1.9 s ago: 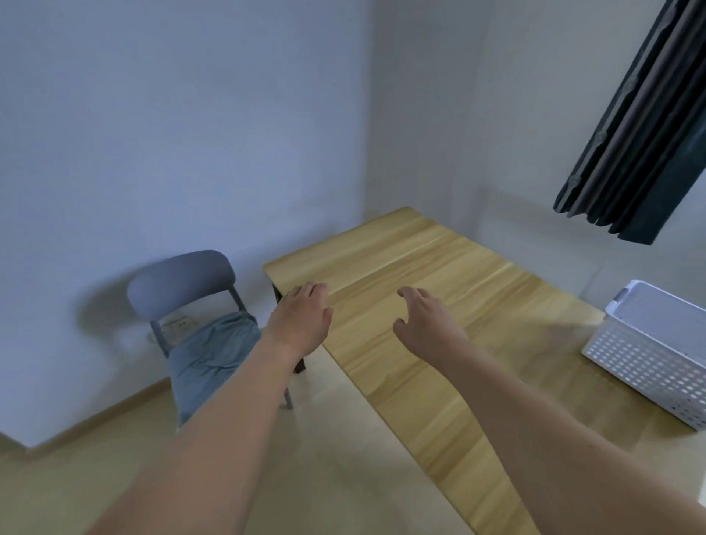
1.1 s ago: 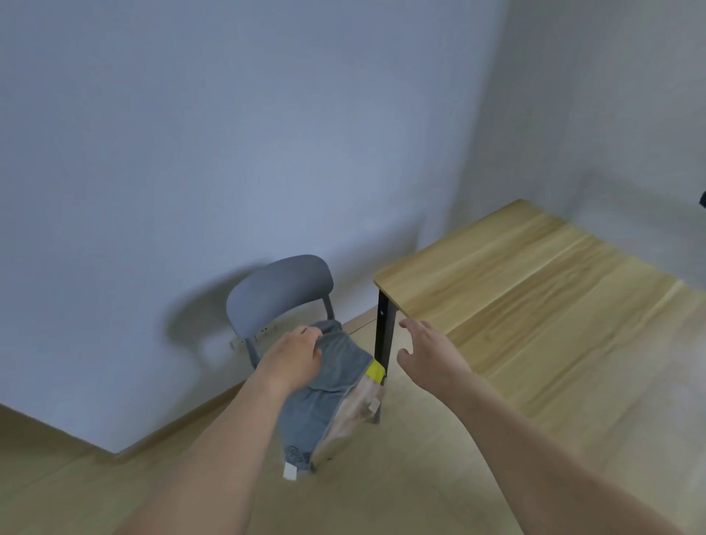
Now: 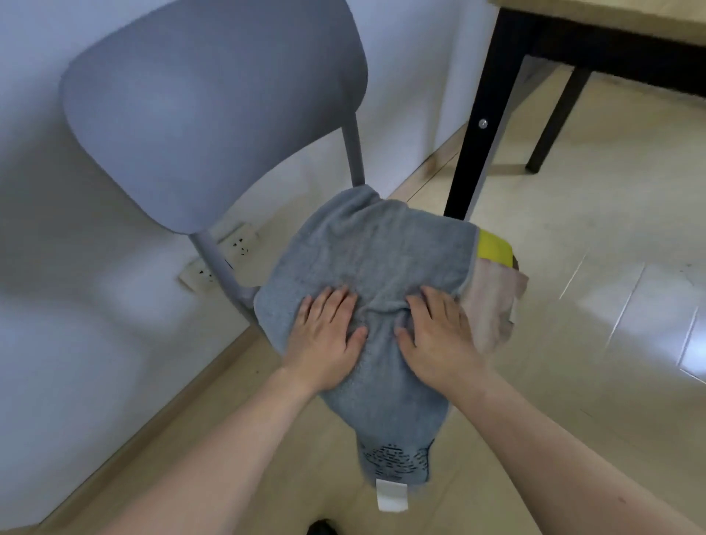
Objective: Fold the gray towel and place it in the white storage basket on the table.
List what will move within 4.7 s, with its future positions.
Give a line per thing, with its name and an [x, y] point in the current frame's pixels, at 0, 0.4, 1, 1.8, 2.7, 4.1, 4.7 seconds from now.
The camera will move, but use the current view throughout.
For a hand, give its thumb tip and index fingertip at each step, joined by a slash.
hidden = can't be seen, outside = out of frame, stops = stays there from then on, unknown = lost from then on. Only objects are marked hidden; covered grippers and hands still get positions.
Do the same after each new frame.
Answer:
gray towel: [375, 303] [368, 337] [348, 356] [334, 323] hidden [304, 510] [383, 350]
left hand: [366, 321]/[352, 288] [344, 339]/[336, 306] [327, 465]/[335, 411] [271, 264]/[286, 279] unknown
right hand: [397, 321]/[410, 296] [401, 360]/[430, 321] [411, 429]/[420, 407] [408, 291]/[450, 279] unknown

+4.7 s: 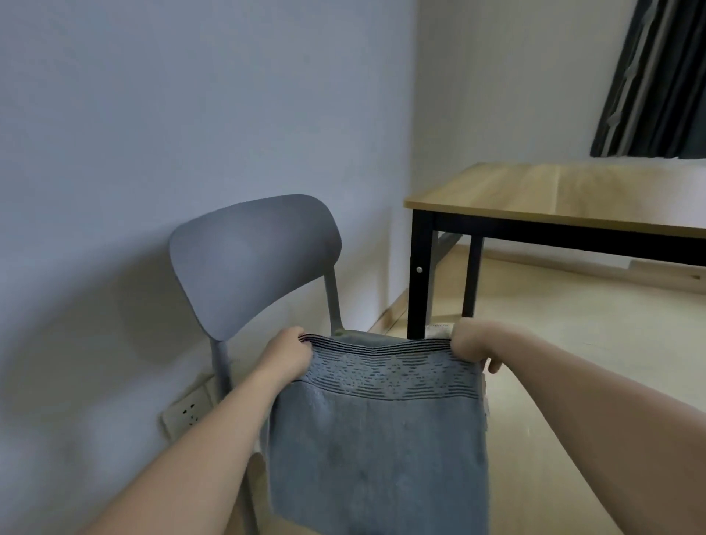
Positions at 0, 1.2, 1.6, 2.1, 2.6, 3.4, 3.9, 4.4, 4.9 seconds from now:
gray towel: [381, 436] [391, 407] [395, 421] [415, 485] [394, 456] [363, 410] [425, 337] [417, 444] [393, 416]
left hand: [304, 343]/[307, 351] [333, 353]/[335, 346] [411, 347]/[410, 344] [413, 400]/[392, 384] [366, 367]/[361, 354] [240, 260]/[243, 273] [374, 339]/[344, 325] [353, 442]/[353, 442] [352, 393]/[349, 394]
right hand: [463, 342]/[461, 351] [448, 333]/[443, 337] [447, 331]/[442, 329] [461, 407]/[466, 413] [490, 370]/[472, 358] [549, 251]/[526, 249] [623, 233]/[590, 234] [509, 377]/[516, 393] [444, 342]/[442, 353]

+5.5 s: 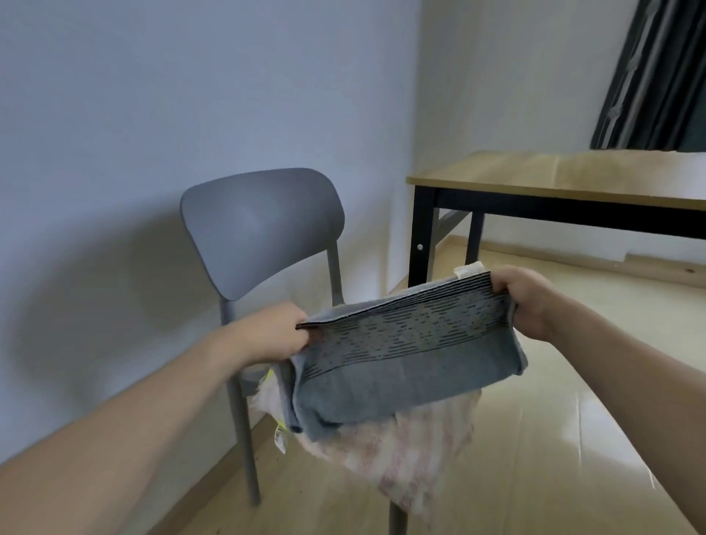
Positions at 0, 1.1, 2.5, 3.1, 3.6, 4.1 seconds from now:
gray towel: [403, 355] [375, 381] [389, 378] [405, 366] [433, 367] [430, 373]
left hand: [312, 333]/[294, 343] [311, 340]/[284, 321] [297, 381]/[288, 386] [298, 328]/[308, 319] [445, 314]/[446, 305] [438, 333]/[417, 332]
right hand: [485, 290]/[480, 290] [448, 328]/[458, 317] [337, 433]/[343, 408] [332, 406]/[342, 396] [474, 370]/[472, 370] [486, 382]/[494, 370]

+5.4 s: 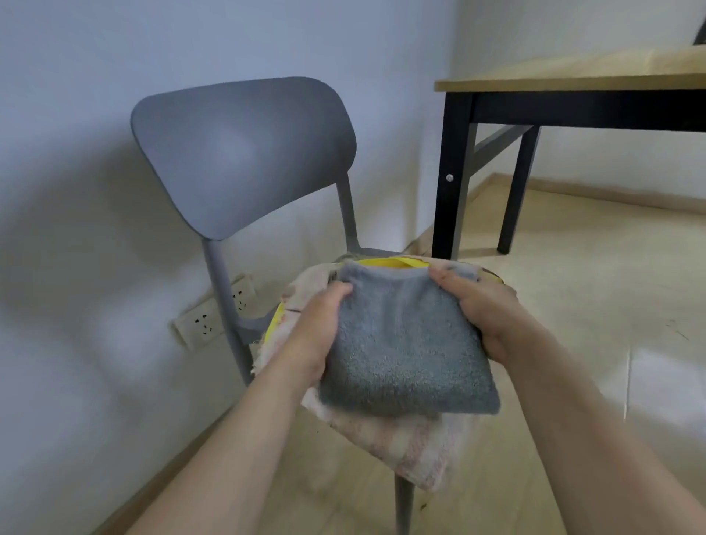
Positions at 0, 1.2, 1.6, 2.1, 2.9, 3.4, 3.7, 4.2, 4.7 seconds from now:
gray towel: [406, 344] outside hidden hidden hidden hidden hidden hidden hidden
left hand: [354, 294]/[367, 306] [390, 86]/[383, 136] outside unknown
right hand: [425, 267]/[427, 279] [470, 72]/[475, 121] outside unknown

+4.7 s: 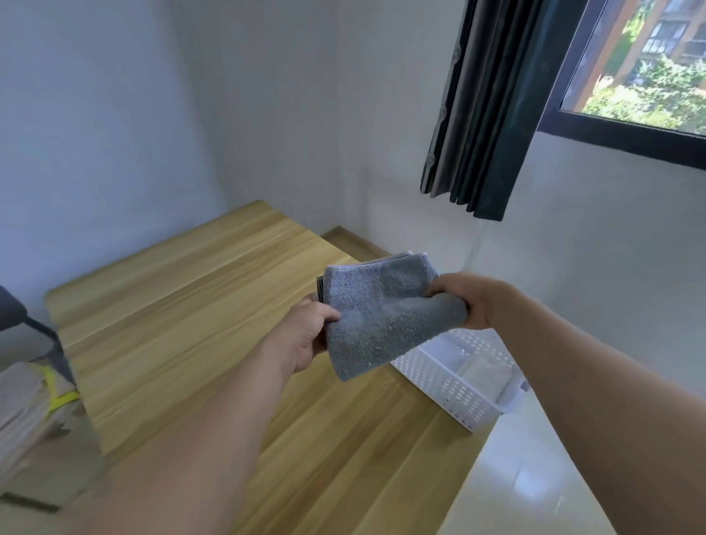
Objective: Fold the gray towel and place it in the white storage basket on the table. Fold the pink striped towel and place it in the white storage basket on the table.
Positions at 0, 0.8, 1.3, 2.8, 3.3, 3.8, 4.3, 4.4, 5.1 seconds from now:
gray towel: [386, 312] [456, 306] [442, 321] [366, 380] hidden hidden hidden hidden hidden
left hand: [339, 318]/[344, 301] [421, 320]/[416, 318] [425, 361]/[408, 341] [119, 433]/[122, 402] outside outside outside outside [8, 371]/[19, 373]
right hand: [424, 298]/[421, 298] [457, 310]/[446, 300] [448, 325]/[438, 306] [188, 424]/[202, 383] outside outside outside outside [14, 397]/[31, 393]

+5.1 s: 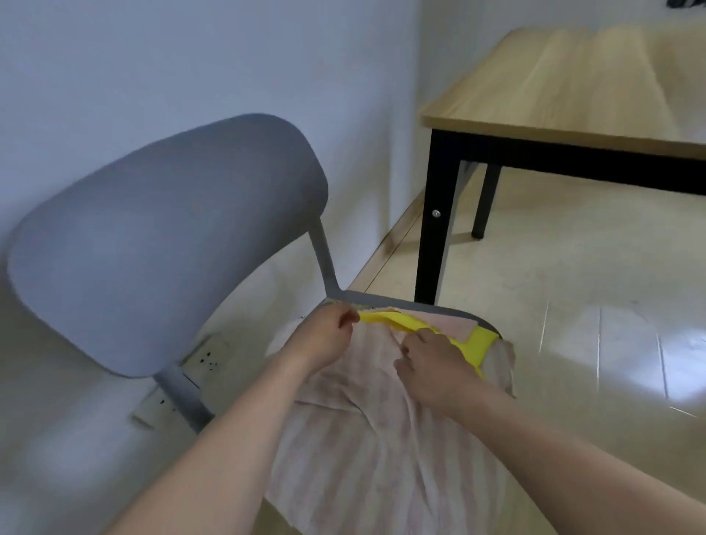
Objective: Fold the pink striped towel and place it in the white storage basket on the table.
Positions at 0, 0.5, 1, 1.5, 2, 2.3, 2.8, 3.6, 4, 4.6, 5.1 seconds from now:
pink striped towel: [381, 430] [381, 444] [377, 449] outside hidden hidden outside [384, 483] [385, 445] [385, 449] [436, 483]
left hand: [346, 315]/[360, 318] [352, 343]/[361, 317] [340, 341]/[345, 335] [310, 356]/[267, 395] outside outside outside [237, 424]/[238, 416] [291, 398]/[282, 384] [287, 384]/[283, 398] [330, 313]/[342, 285]
right hand: [397, 359]/[403, 350] [388, 375]/[402, 332] [403, 359]/[410, 346] [481, 429]/[501, 447] outside outside outside [498, 356]/[491, 360] [455, 354]/[465, 354] [482, 349]/[474, 355] [583, 455]/[561, 450]

